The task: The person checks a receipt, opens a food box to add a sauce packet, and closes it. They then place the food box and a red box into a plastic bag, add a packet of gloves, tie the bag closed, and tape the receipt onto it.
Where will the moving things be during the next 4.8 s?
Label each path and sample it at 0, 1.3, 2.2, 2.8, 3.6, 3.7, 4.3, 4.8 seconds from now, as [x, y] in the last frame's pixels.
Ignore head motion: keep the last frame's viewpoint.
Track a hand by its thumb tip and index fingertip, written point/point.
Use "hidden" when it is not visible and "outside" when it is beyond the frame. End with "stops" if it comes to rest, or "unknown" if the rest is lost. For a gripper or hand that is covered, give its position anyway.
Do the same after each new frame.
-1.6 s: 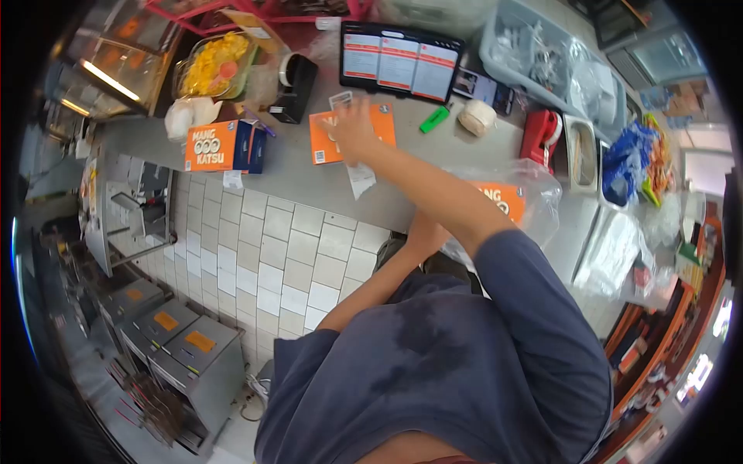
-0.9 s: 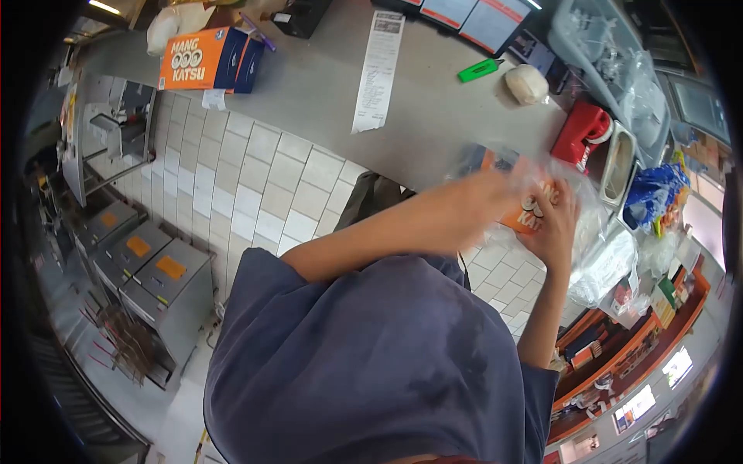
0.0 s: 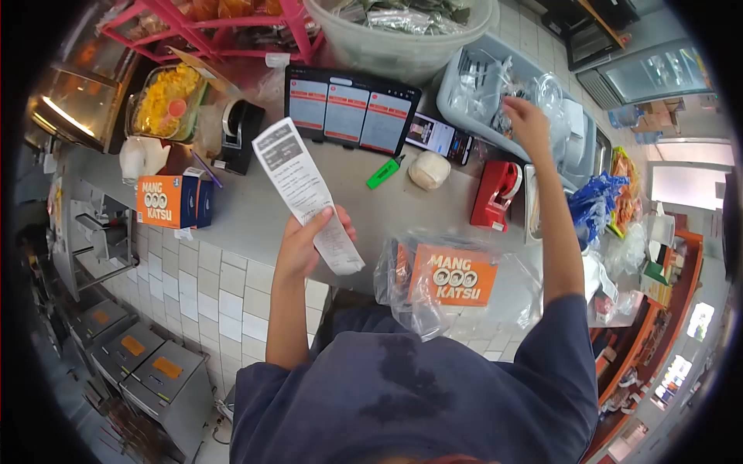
white paper receipt: [306, 195] [371, 186] stops
blue disposable glove packet: hidden hidden [630, 298] [616, 301] [552, 319] [553, 315] [561, 304] [553, 301]
left hand: [326, 203]/[335, 196] [440, 359]/[422, 345] [614, 316]/[630, 254] [590, 343]/[607, 327] [547, 305]/[553, 296] [544, 299]/[550, 291] [556, 298]/[555, 282] [549, 295]/[543, 280]
right hand: [507, 104]/[506, 98] [392, 294]/[389, 282] [638, 302]/[645, 305] [616, 302]/[610, 286] [552, 326]/[541, 315] [555, 321]/[543, 312] [600, 229]/[618, 197] [594, 221]/[601, 204]

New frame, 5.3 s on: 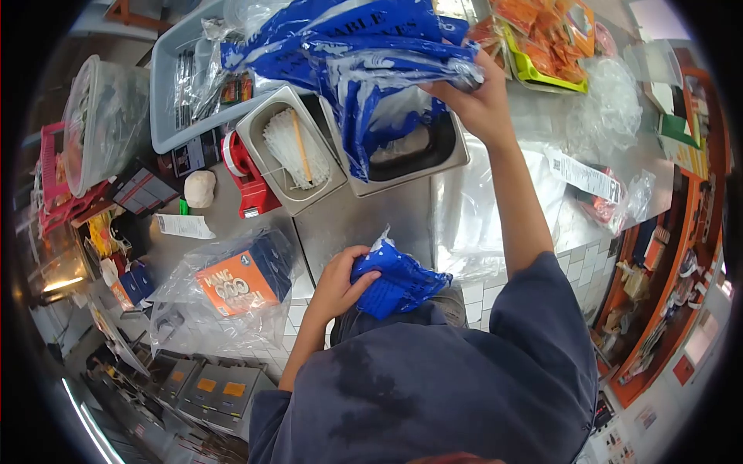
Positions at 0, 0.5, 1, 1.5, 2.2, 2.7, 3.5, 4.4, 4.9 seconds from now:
blue disposable glove packet: [397, 281] [389, 280] [375, 282] [377, 279] [385, 277] [379, 306] [272, 384] [225, 373] [224, 360]
stack of blue glove packets: [366, 64] [394, 68] [475, 62] [501, 97] [476, 110] [561, 189] [441, 366] [392, 253] [331, 331]
left hand: [377, 272]/[368, 249] [365, 268]/[359, 250] [352, 272]/[348, 254] [357, 265]/[352, 248] [366, 262]/[362, 244] [362, 293]/[361, 270] [244, 366]/[246, 346] [188, 357]/[184, 334] [190, 354]/[185, 332]
right hand: [422, 85]/[428, 54] [448, 95]/[463, 62] [514, 93]/[523, 69] [526, 136]/[513, 115] [515, 128]/[503, 114] [571, 222]/[563, 207] [447, 378]/[464, 373] [414, 272]/[422, 250] [316, 336]/[340, 273]

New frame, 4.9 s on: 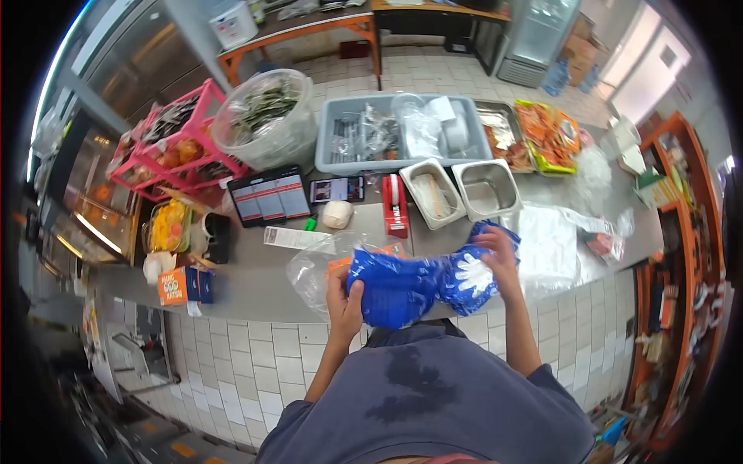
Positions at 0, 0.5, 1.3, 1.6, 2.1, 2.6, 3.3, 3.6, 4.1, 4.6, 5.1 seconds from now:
blue disposable glove packet: [395, 287] [402, 316] [368, 305] [395, 281] [395, 278] [345, 327] [428, 245] [445, 274] [395, 313] [374, 318] [385, 328]
stack of blue glove packets: [478, 269] [481, 270] [528, 259] [592, 208] [510, 139] [450, 98] [446, 125] stops
left hand: [359, 277]/[355, 263] [375, 294]/[364, 274] [339, 276]/[340, 267] [365, 247]/[364, 237] [352, 264]/[347, 257] [300, 324]/[298, 318] [421, 241]/[394, 223] [431, 267]/[428, 247] [377, 288]/[375, 277] [347, 281]/[343, 283] [352, 304]/[341, 302]
right hand: [479, 256]/[486, 227] [481, 287]/[472, 279] [541, 268]/[539, 261] [601, 221]/[594, 210] [526, 142]/[519, 138] [462, 97]/[455, 95] [448, 283]/[420, 252] [458, 278]/[443, 273] [403, 314]/[391, 305] [368, 317]/[369, 301] [380, 337]/[374, 313]

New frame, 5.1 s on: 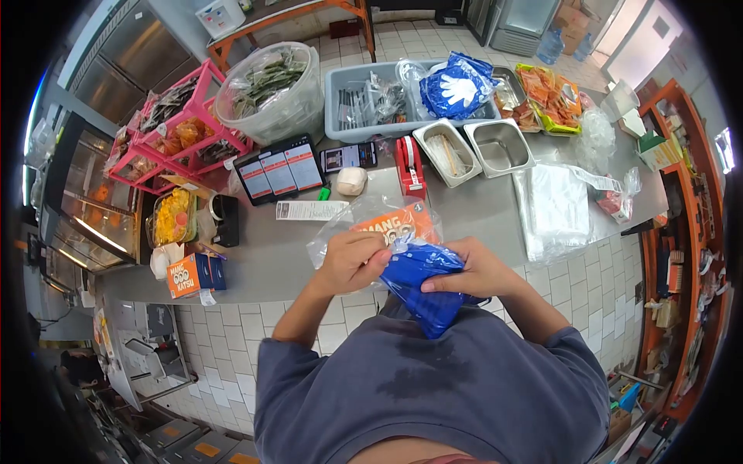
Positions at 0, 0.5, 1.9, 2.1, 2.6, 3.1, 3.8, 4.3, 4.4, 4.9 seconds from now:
clear plastic bag: [366, 229] [366, 229] [366, 229] [366, 229] [366, 229] [366, 229] [362, 239] [370, 245] stops
blue disposable glove packet: [425, 282] [439, 227] [472, 206] [476, 202] [488, 58] [471, 78] stops
wad of translucent plastic gloves: hidden hidden hidden hidden [310, 72] [354, 103] [315, 102] stops
clear disposable plastic glove: hidden hidden hidden hidden hidden hidden [350, 80] [346, 88] [348, 94] [366, 49]
left hand: [393, 256]/[380, 255] [394, 206]/[401, 202] [432, 174]/[436, 166] [447, 192]/[451, 184] [286, 63]/[286, 64] [370, 115]/[359, 109] [344, 264]/[319, 244] [345, 257]/[339, 246] [345, 259]/[339, 248] [357, 268]/[361, 238]
right hand: [426, 288]/[415, 264] [460, 229]/[449, 216] [486, 198]/[473, 179] [488, 183]/[478, 173] [497, 55]/[497, 50] [425, 85]/[420, 77] [354, 83]/[357, 77] [361, 82]/[368, 82] [360, 89]/[367, 89] [378, 56]/[389, 58]

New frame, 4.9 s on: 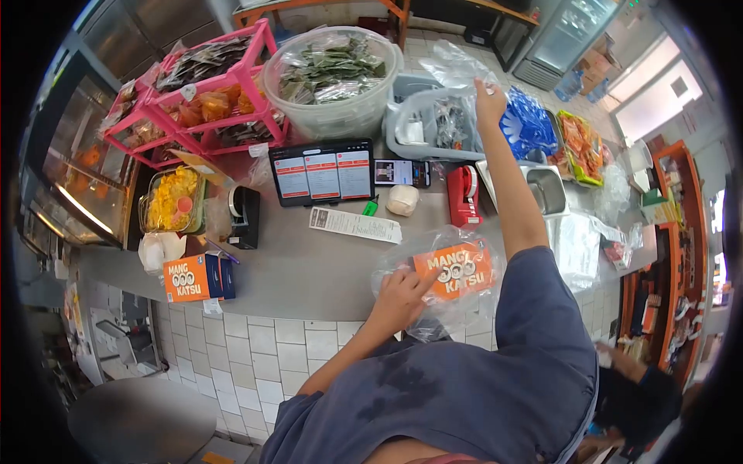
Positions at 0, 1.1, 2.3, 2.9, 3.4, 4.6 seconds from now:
orange and navy Mang Katsu food box: [454, 270] [454, 270] [426, 276] [550, 321] [562, 264] [459, 262]
orange and navy Mang Katsu food box: hidden hidden hidden [495, 300] [517, 219] hidden
clear plastic bag: [439, 278] [440, 281] [424, 281] [528, 316] [571, 254] [454, 272]
clear disposable plastic glove: [459, 67] [407, 289] hidden hidden hidden hidden
left hand: [425, 302]/[438, 273] [414, 318]/[400, 296] [466, 302]/[472, 293] [504, 261]/[513, 243] [513, 212]/[531, 216] [453, 274]/[449, 268]
right hand: [471, 80]/[477, 84] [416, 305]/[408, 297] [422, 282]/[418, 267] [553, 373]/[587, 358] [662, 220]/[683, 174] [507, 201]/[506, 200]

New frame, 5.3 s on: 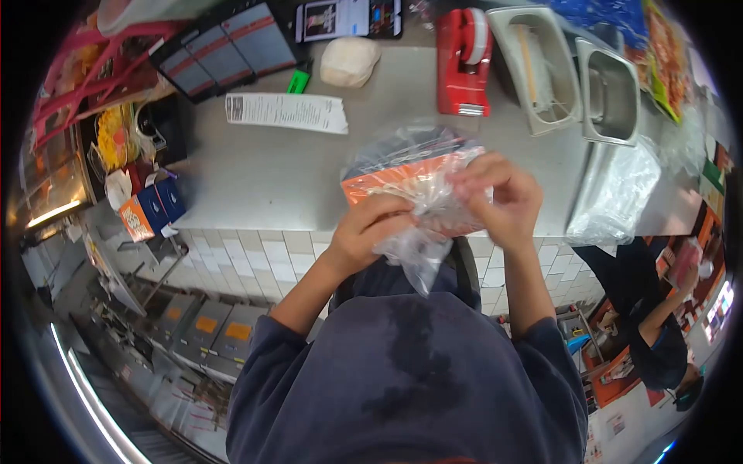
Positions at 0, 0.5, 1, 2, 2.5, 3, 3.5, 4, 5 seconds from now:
orange and navy Mang Katsu food box: [412, 186] [412, 186] [412, 186] [412, 186] [412, 186] [388, 210] [316, 189] [312, 177] [312, 177]
orange and navy Mang Katsu food box: [406, 151] [406, 151] [406, 151] [406, 151] [406, 151] [400, 157] [386, 161] [367, 166] [367, 166]
clear plastic bag: [418, 197] [427, 173] [434, 177] [434, 180] [420, 176] [404, 199] [309, 180] stops
white paper receipt: [287, 111] [287, 111] [287, 111] [287, 111] [287, 111] [293, 108] [182, 276] [416, 190] [452, 161]
thin white zip tie: [443, 191] [421, 209] [425, 208] [425, 207] [422, 210] hidden hidden hidden hidden
red tape dispenser: [464, 63] [464, 63] [464, 63] [464, 63] [464, 63] [464, 63] [464, 63] [480, 102] [519, 156]
left hand: [404, 226]/[409, 209] [413, 192]/[407, 189] [419, 188]/[412, 184] [422, 186]/[411, 185] [404, 217]/[413, 194] [251, 123]/[230, 137] [141, 273]/[136, 259] [448, 154]/[453, 142] [503, 153]/[496, 122]
right hand: [470, 178]/[477, 169] [445, 229]/[436, 217] [442, 216]/[441, 207] [439, 215]/[441, 208] [428, 212]/[434, 204] [404, 225]/[412, 215] [300, 188]/[298, 178] [485, 191]/[479, 184] [477, 195]/[469, 189]

